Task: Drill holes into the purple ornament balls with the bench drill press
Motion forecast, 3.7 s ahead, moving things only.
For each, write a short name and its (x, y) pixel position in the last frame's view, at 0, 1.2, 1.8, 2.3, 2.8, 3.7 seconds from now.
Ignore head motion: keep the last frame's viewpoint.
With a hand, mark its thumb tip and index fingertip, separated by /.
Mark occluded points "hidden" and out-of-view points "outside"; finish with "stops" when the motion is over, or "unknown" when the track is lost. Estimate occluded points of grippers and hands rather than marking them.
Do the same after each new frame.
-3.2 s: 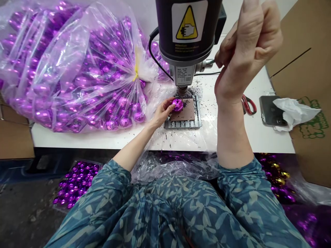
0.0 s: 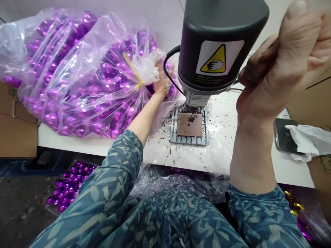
shiny purple ornament ball: hidden (168, 107) (182, 121) (187, 120) (189, 122) (190, 122)
drill press feed lever: (239, 80) (239, 85) (235, 84) (238, 87) (235, 92) (229, 100)
left hand: (170, 70)/(166, 61) (160, 103)/(167, 95) (183, 122)/(179, 112) (191, 126)/(186, 113) (193, 129)/(189, 114) (194, 130)/(188, 115)

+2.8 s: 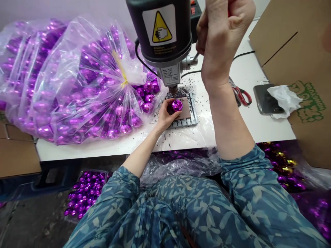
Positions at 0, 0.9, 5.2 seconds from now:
drill press feed lever: (197, 58) (193, 66) hidden
left hand: (182, 111)/(175, 98) (182, 111)/(175, 100) (200, 160)/(198, 158)

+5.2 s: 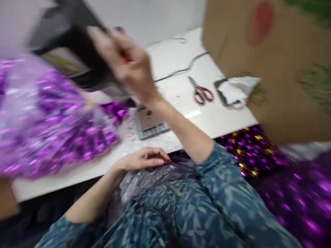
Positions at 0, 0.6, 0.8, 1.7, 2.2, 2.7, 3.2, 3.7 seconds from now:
shiny purple ornament ball: hidden (122, 109) (124, 111) (128, 105) (120, 113) (120, 113) (133, 112) (138, 111)
left hand: (164, 162)/(167, 160) (122, 114)/(123, 106) (123, 115)/(125, 108) (133, 108)/(130, 101) (108, 111)/(112, 107) (123, 112)/(120, 108) (126, 110)/(127, 109) (138, 115)/(135, 106)

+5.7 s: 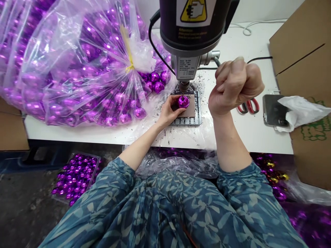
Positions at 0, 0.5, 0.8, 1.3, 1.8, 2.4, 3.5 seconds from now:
shiny purple ornament ball: (184, 102) (179, 111) (177, 157) hidden hidden hidden hidden
shiny purple ornament ball: (159, 87) (159, 87) (159, 87) (158, 86) (151, 77) (166, 99) (182, 103)
drill press feed lever: (218, 63) (224, 48) (223, 48) (223, 48) (223, 47) (224, 48) (222, 52)
left hand: (186, 110)/(180, 97) (185, 120)/(179, 107) (177, 165)/(183, 157) (159, 88)/(162, 84) (149, 78)/(149, 67) (167, 96)/(168, 95) (185, 110)/(181, 97)
right hand: (235, 66)/(228, 90) outside/(263, 11) unknown

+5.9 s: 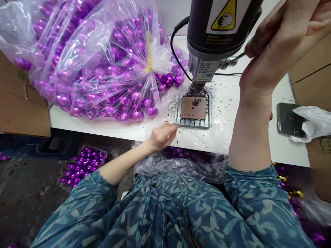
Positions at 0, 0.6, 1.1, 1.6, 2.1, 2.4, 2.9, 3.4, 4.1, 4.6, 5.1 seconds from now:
shiny purple ornament ball: (169, 81) (169, 83) (177, 99) (182, 106) (191, 103) (194, 104) (195, 105) (195, 105) (195, 105) (191, 112) (177, 153)
drill press feed lever: hidden (248, 54) (244, 56) (246, 56) (248, 57) (248, 58) (249, 60) (241, 63) (235, 71) (242, 57) (242, 56)
left hand: (172, 131)/(179, 129) (171, 83)/(170, 78) (172, 90)/(179, 92) (183, 103)/(179, 102) (192, 105)/(188, 96) (195, 111)/(191, 99) (198, 112)/(194, 99) (198, 112)/(195, 99) (199, 112)/(192, 101) (196, 119)/(190, 107) (180, 163)/(182, 155)

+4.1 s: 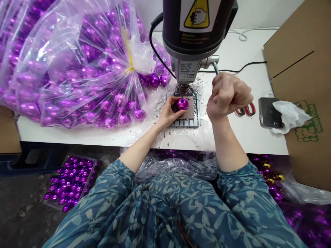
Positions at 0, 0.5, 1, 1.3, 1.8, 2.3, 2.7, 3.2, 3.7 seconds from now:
shiny purple ornament ball: (183, 104) (179, 111) (169, 154) hidden hidden hidden hidden hidden hidden
shiny purple ornament ball: (154, 81) (154, 81) (154, 81) (154, 81) (159, 75) (171, 104) (172, 101) (173, 103) (180, 102)
drill press feed lever: (217, 70) (223, 54) (223, 53) (223, 51) (225, 51) (225, 53) stops
left hand: (187, 111)/(180, 100) (184, 119)/(178, 106) (172, 163)/(175, 156) (160, 94)/(166, 92) (166, 81)/(163, 71) (167, 102)/(168, 98) (173, 104)/(169, 93) (169, 101)/(170, 95) (181, 107)/(176, 96)
right hand: (230, 75)/(227, 96) outside/(261, 16) outside/(251, 3) outside/(253, 24) outside/(255, 26) outside/(246, 26) outside/(244, 24) outside/(243, 15) outside/(252, 15)

